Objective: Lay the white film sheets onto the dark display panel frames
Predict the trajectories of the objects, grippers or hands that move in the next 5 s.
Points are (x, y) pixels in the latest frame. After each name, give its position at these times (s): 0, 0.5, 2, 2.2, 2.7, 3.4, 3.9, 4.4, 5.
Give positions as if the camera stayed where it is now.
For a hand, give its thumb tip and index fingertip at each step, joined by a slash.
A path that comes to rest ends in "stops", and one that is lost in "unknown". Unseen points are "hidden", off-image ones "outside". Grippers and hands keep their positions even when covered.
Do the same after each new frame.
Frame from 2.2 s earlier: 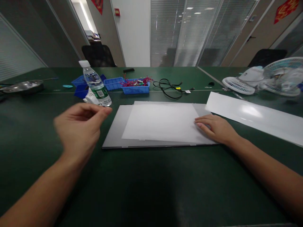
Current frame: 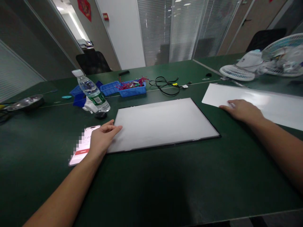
glossy white film sheet: (253, 104) (253, 104) (191, 119) (184, 120) (169, 123) (161, 123) stops
translucent white film sheet: hidden hidden (253, 102) (253, 102) (253, 102) (253, 102) (253, 102) (251, 104) (212, 110)
left hand: (122, 127)/(118, 129) (120, 126)/(119, 127) (123, 131)/(120, 122) (123, 130)/(120, 122) (124, 129)/(120, 122) (119, 129)/(115, 121) (118, 129)/(115, 121) stops
right hand: (220, 105)/(229, 103) (220, 103)/(228, 102) (201, 112)/(201, 108) (204, 108)/(204, 104) (202, 111)/(199, 109) (202, 115)/(196, 114) (214, 106)/(220, 97) (219, 102)/(223, 102) (197, 124)/(193, 123)

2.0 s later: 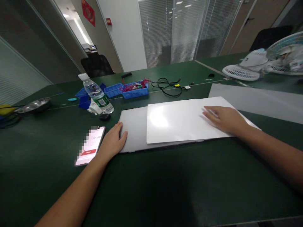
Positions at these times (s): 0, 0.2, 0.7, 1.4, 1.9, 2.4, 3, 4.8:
glossy white film sheet: (194, 120) (187, 121) (172, 124) (164, 124) stops
translucent white film sheet: (258, 102) (258, 102) (258, 102) (258, 102) (258, 102) (256, 104) (216, 110) (194, 121)
right hand: (204, 112)/(205, 109) (208, 109)/(207, 105) (205, 112)/(203, 110) (205, 116)/(199, 115) (218, 107)/(223, 97) (223, 103)/(227, 103) (200, 125)/(197, 124) (220, 105)/(223, 106)

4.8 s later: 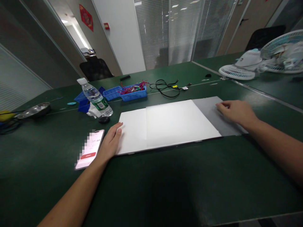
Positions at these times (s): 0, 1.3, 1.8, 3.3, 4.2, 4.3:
dark display panel frame: (162, 126) (169, 126) (169, 126) (171, 125) (175, 122) (175, 122)
translucent white film sheet: (192, 121) (176, 124) (169, 124) (172, 124) (176, 120) (176, 120)
right hand: (217, 104)/(220, 105) (198, 117)/(198, 111) (195, 119)/(191, 108) unknown

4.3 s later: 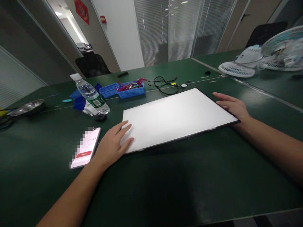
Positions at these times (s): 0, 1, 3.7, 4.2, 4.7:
dark display panel frame: (173, 120) (165, 120) hidden hidden (213, 133)
translucent white film sheet: (173, 119) (166, 119) hidden hidden (250, 92)
left hand: (133, 139)/(132, 126) (145, 147)/(148, 147) (137, 141)/(138, 134) (135, 140)/(137, 133) (126, 133)/(127, 128)
right hand: (215, 105)/(214, 95) (209, 107)/(209, 102) unknown

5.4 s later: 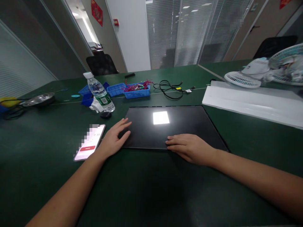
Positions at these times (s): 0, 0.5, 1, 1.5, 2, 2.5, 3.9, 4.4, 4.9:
translucent white film sheet: (253, 104) (253, 104) (255, 103) (258, 105) (260, 105) (231, 116) (180, 122) (171, 122) (163, 123)
left hand: (131, 132)/(131, 123) (136, 139)/(136, 127) (135, 138)/(134, 127) (130, 132)/(129, 125) (129, 132)/(129, 126) (130, 133)/(129, 126) (138, 148)/(134, 124) (134, 136)/(132, 129) (124, 133)/(124, 125)
right hand: (175, 150)/(167, 149) (213, 112)/(211, 104) (233, 107)/(242, 103) (233, 108)/(241, 103) (229, 109)/(232, 106) (209, 123)/(205, 121) (202, 118)/(197, 113) (208, 112)/(204, 113) (204, 122)/(195, 119)

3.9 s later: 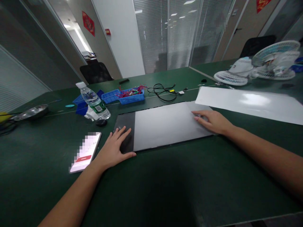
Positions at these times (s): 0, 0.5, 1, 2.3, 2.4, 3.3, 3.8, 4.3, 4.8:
glossy white film sheet: (249, 103) (249, 103) (249, 103) (249, 103) (249, 103) (246, 105) (236, 100) (193, 120) (186, 122)
translucent white film sheet: (174, 124) (166, 125) (158, 126) stops
left hand: (135, 153)/(130, 129) (130, 141)/(129, 134) (121, 139)/(120, 132) (121, 137)/(121, 132) (121, 138)/(121, 132) (120, 138)/(122, 133) (121, 138)/(122, 134) stops
right hand: (195, 118)/(191, 113) (201, 112)/(198, 113) (198, 122)/(189, 119) (198, 119)/(193, 116) (206, 111)/(202, 106) (218, 107)/(222, 104) (215, 102)/(220, 94) (193, 127)/(188, 124) (207, 109)/(210, 111)

